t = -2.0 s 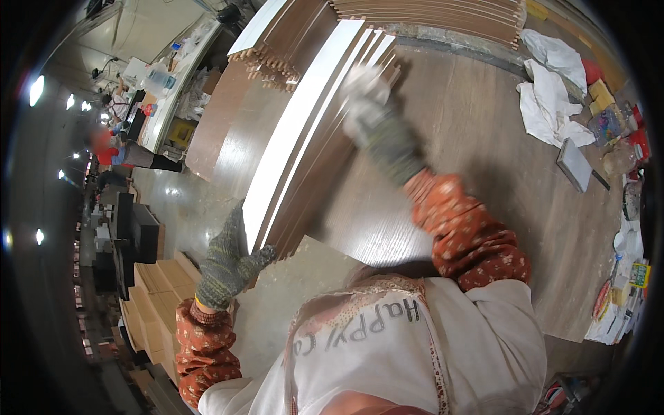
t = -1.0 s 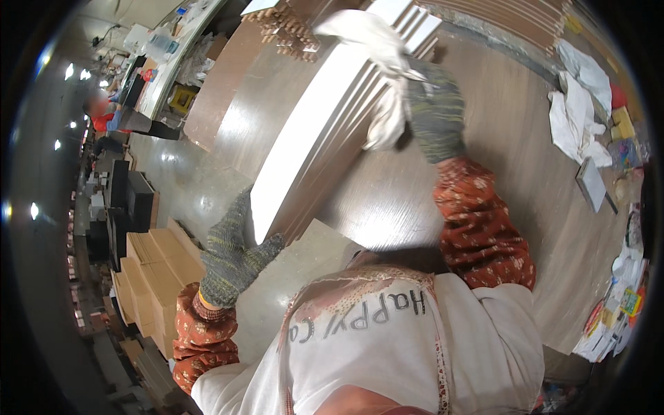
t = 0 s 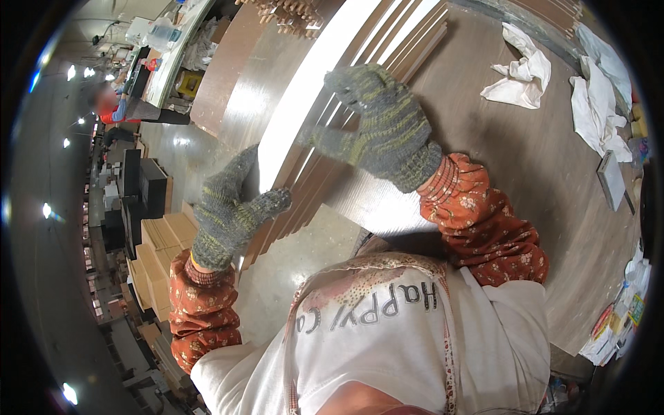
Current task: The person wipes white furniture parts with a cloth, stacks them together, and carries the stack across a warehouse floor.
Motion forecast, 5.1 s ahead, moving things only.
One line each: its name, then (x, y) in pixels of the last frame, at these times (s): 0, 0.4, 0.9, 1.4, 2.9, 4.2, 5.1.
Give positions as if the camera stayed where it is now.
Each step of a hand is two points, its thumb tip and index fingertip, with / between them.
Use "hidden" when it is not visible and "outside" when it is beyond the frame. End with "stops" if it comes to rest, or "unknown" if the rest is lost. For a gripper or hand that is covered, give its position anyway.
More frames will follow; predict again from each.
bundle of white slats with dowels: (327, 109) (315, 120) (335, 104) (333, 102) (336, 106) (364, 140) (380, 146)
left hand: (287, 200)/(268, 151) (259, 194)/(259, 155) (279, 199)/(259, 144) (289, 196)/(270, 133) (283, 194)/(263, 135) (283, 203)/(282, 183) (287, 240)/(302, 231)
right hand: (312, 140)/(325, 85) (351, 87)/(348, 67) (396, 60)/(398, 41) (382, 74)/(399, 44) (401, 111)/(400, 98) (382, 194)/(359, 156) (429, 206)/(428, 201)

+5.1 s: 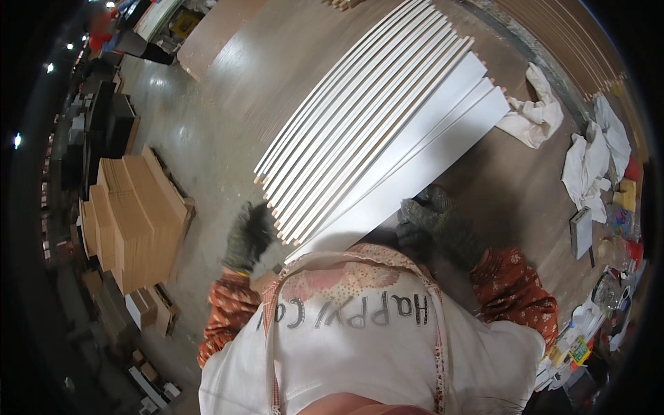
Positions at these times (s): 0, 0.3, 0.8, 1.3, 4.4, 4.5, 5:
bundle of white slats with dowels: (373, 135) (370, 143) (364, 142) (366, 126) (345, 203) (337, 196) (296, 168)
left hand: (249, 209)/(266, 203) (291, 267)/(291, 246) (296, 264)/(277, 236) (315, 134)/(303, 107) (262, 186)/(259, 171) (259, 186)/(259, 172) (247, 208)/(243, 199)
right hand: (408, 208)/(406, 202) (402, 207)/(403, 196) (396, 217)/(393, 215) (390, 212)/(384, 203) unknown

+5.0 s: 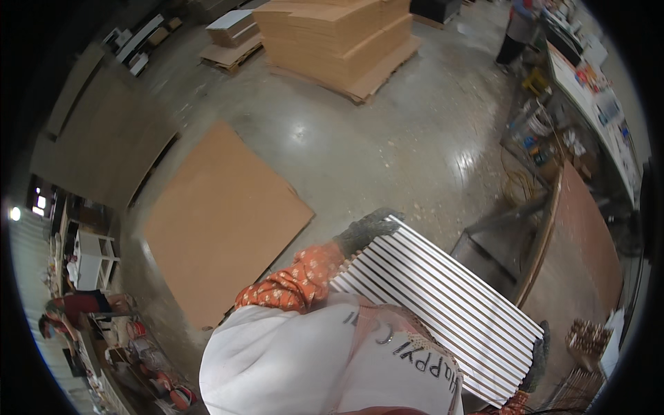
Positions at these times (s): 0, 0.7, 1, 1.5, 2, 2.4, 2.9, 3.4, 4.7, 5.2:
bundle of white slats with dowels: (441, 301) (419, 212) (402, 172) (352, 129) (301, 90) (275, 78) (264, 64) (262, 46) (276, 38) (269, 38)
left hand: (393, 227)/(400, 215) (336, 203)/(337, 199) (317, 187)/(318, 184) (277, 155)/(280, 155) (239, 128)/(243, 130) (220, 124)/(223, 125) (218, 90)/(222, 92) (222, 67)/(226, 68) (239, 53)/(243, 53) (233, 54)/(238, 55)
right hand: (540, 339)/(543, 323) (505, 169)/(500, 164) (464, 116)/(457, 116) (401, 81)/(398, 84) (332, 45)/(332, 50) (298, 36)/(300, 42) (299, 28)/(302, 32) (298, 17)/(301, 22) (315, 21)/(319, 27) (305, 20)/(310, 26)

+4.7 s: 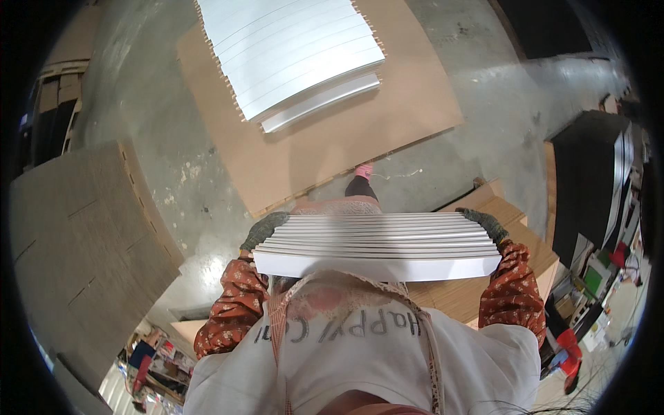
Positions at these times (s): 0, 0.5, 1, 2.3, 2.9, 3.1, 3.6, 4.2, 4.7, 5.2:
bundle of white slats with dowels: (376, 244) (357, 202) (375, 202) (385, 207) (387, 207) (398, 206) (395, 207) (398, 207) (379, 206) (386, 205)
single white slat with dowels: (322, 102) (322, 102) (322, 102) (322, 102) (322, 102) (322, 102) (322, 102) (345, 75) stops
left hand: (278, 227)/(285, 220) (253, 183)/(263, 179) (263, 191)/(271, 190) (293, 188)/(298, 189) (300, 186)/(297, 182) (282, 170)/(275, 163) (300, 146)/(294, 119) (282, 141)/(288, 119) (304, 134)/(290, 108) (291, 132)/(287, 117)
right hand: (465, 215)/(459, 215) (448, 162)/(446, 163) (438, 147)/(443, 159) (439, 161)/(440, 169) (451, 177)/(445, 177) (455, 176)/(449, 176) (450, 180)/(446, 179) (443, 179)/(440, 174) stops

